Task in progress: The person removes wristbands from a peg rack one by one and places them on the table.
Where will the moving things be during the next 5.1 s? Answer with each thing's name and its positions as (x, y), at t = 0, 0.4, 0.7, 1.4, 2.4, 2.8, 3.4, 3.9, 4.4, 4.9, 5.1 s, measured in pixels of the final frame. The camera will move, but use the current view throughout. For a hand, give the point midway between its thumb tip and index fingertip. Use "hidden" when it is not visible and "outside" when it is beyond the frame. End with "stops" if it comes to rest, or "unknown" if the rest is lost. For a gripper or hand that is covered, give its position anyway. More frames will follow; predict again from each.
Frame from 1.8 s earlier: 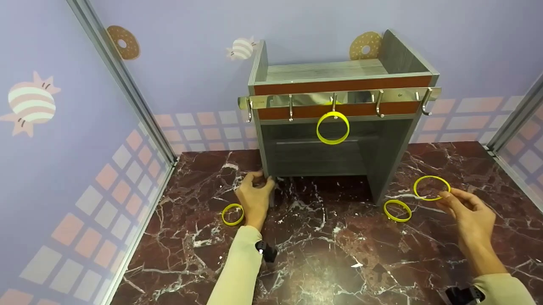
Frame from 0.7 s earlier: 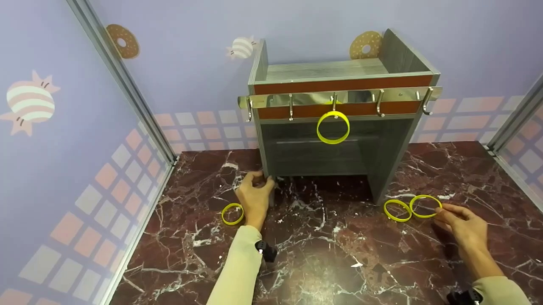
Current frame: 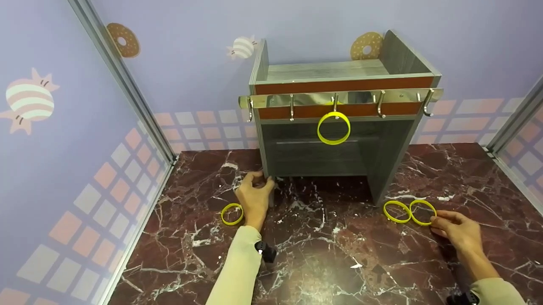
right hand: (426, 212) (425, 215) (428, 214) (427, 205) (403, 182) (394, 174) (376, 164) (364, 156) (354, 145) (344, 137) (341, 136)

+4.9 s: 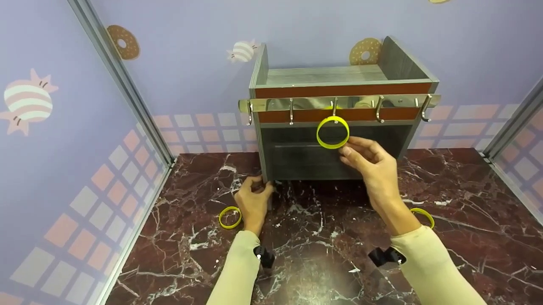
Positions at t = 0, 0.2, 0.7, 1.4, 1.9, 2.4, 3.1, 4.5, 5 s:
yellow wristband: (333, 132) (332, 133) (334, 133) (341, 129) (353, 133) (368, 142) (387, 158) (438, 181) (445, 194)
right hand: (343, 141) (340, 140) (341, 137) (351, 131) (364, 135) (378, 144) (397, 157) (447, 183) (453, 195)

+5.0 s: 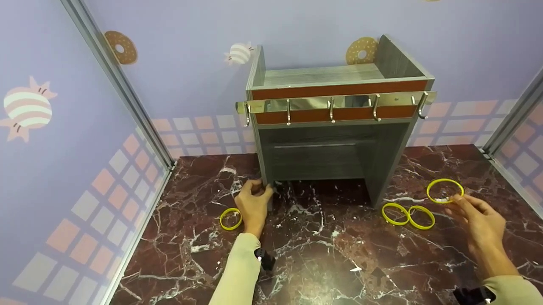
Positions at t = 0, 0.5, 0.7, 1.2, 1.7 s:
yellow wristband: (445, 191) (447, 203) (449, 206) (448, 214) (447, 218)
right hand: (452, 192) (453, 203) (454, 206) (453, 213) (455, 220)

